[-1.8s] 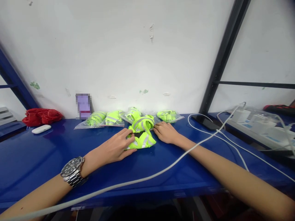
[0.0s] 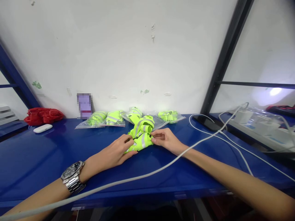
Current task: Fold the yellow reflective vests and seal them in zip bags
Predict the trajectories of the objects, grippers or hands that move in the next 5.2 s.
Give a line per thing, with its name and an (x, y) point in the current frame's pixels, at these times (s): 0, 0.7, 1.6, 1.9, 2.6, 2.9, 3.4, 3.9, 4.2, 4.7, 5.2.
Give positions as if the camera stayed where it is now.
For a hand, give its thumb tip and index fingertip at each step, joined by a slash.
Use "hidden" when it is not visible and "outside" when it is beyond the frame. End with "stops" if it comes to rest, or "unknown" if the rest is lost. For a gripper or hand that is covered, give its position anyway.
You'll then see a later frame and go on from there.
yellow reflective vest: (142, 134) (143, 135) (144, 136) (145, 136) (146, 135) (147, 134) (148, 139) (145, 138) (143, 137) (141, 136) (137, 138)
left hand: (135, 153)/(136, 147) (135, 154)/(138, 149) (137, 154)/(139, 149) (140, 154)/(138, 152) (142, 155)/(142, 145) (143, 151)/(141, 146) (145, 140)/(139, 141) (142, 139)/(141, 137) (137, 138)/(136, 134) (142, 155)/(140, 141) (133, 150)/(134, 145)

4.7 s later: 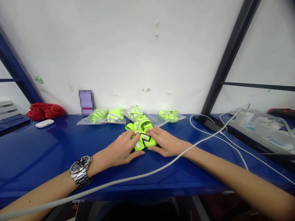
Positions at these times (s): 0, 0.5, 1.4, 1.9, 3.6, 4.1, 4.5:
yellow reflective vest: (142, 133) (139, 136) (138, 138) (138, 136) (137, 137) (135, 136) (138, 134)
left hand: (143, 152)/(141, 138) (135, 146)/(135, 142) (134, 134)/(135, 129) (135, 144)/(135, 134) (133, 132)/(129, 131) (133, 131)/(133, 131) (137, 142)/(134, 131)
right hand: (149, 150)/(145, 136) (144, 146)/(145, 142) (134, 128)/(146, 131) (136, 126)/(141, 124) (136, 126)/(146, 133) (140, 126)/(140, 128) (143, 119)/(140, 127)

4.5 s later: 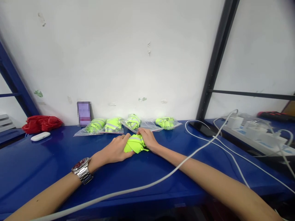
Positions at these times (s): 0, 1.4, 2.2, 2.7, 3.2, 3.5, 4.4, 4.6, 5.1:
yellow reflective vest: (136, 144) (141, 136) (141, 140) (141, 139) (143, 135) (163, 118) (163, 120) (161, 123) (163, 124)
clear zip bag: (150, 125) (150, 125) hidden hidden hidden (148, 127) (147, 126) (145, 124) (151, 131)
left hand: (134, 151)/(132, 140) (137, 142)/(135, 129) (138, 143)/(137, 131) (142, 146)/(134, 128) (142, 148)/(137, 126) (144, 128)/(144, 126) (146, 127)/(145, 130) (141, 119)/(140, 121) (153, 128)/(150, 130)
right hand: (140, 128)/(137, 136) (148, 122)/(143, 126) (139, 138)/(138, 131) (139, 136)/(139, 131) (142, 133)/(141, 126) (164, 116)/(166, 113) (166, 117)/(167, 115) (163, 120)/(164, 118) (164, 119)/(163, 118)

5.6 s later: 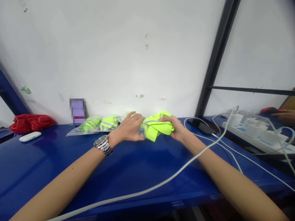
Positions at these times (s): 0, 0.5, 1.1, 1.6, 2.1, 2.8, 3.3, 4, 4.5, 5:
yellow reflective vest: (158, 126) (152, 130) (143, 141) (143, 137) (142, 142) (140, 141) (140, 142) (140, 149) stops
clear zip bag: (143, 129) (139, 138) (116, 143) (119, 137) (119, 141) (126, 142) (134, 141) (137, 150) (141, 147) (140, 148)
left hand: (146, 137)/(147, 120) (146, 146)/(142, 125) (141, 148)/(145, 130) (135, 147)/(140, 126) (139, 149)/(144, 134) (141, 149)/(146, 132) (145, 149)/(146, 131) (147, 155)/(152, 140) (148, 157)/(150, 131) (148, 156)/(151, 129)
right hand: (158, 121)/(158, 119) (150, 127)/(150, 122) (135, 142)/(140, 142) (146, 140)/(143, 133) (135, 153)/(143, 148) (140, 149)/(144, 147) (143, 143)/(151, 144) (143, 146)/(146, 144) (143, 154)/(138, 140) (138, 146)/(142, 146)

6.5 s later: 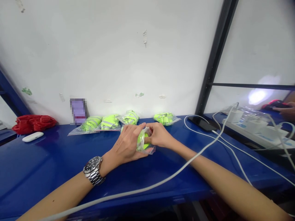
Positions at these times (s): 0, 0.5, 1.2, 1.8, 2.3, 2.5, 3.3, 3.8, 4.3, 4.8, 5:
yellow reflective vest: (142, 141) (139, 130) (136, 130) (139, 124) (139, 125) (138, 128) (139, 131) stops
clear zip bag: (143, 141) (142, 127) (136, 127) (138, 121) (139, 122) (138, 126) (139, 129) stops
left hand: (150, 147)/(147, 124) (139, 131)/(144, 117) (129, 112)/(130, 114) (125, 114)/(126, 112) (127, 111)/(127, 112) (125, 111)/(124, 112) (123, 112)/(123, 103) (123, 115)/(125, 107) (129, 115)/(128, 116) (126, 115)/(126, 118) (126, 115)/(125, 118)
right hand: (144, 140)/(149, 137) (155, 114)/(151, 114) (152, 116)/(150, 117) (152, 110)/(151, 113) (153, 112)/(153, 114) (152, 112)/(153, 114) (153, 112)/(153, 114) (153, 114)/(154, 116) (150, 114)/(150, 116) stops

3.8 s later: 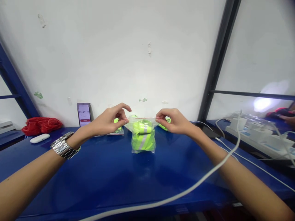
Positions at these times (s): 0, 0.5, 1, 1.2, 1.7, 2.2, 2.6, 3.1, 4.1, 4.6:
left hand: (130, 121)/(131, 114) (135, 121)/(134, 122) (132, 121)/(132, 123) (132, 121)/(131, 123) (138, 121)/(136, 123) (135, 122)/(135, 125) (139, 122)/(138, 125) (139, 122)/(136, 126) (122, 120)/(121, 123) (137, 117)/(135, 119)
right hand: (158, 121)/(158, 122) (154, 121)/(154, 123) (157, 122)/(156, 124) (156, 121)/(155, 124) (150, 121)/(150, 124) (150, 122)/(150, 126) (146, 124)/(148, 127) (145, 123)/(147, 127) (157, 123)/(161, 127) (144, 133)/(145, 123)

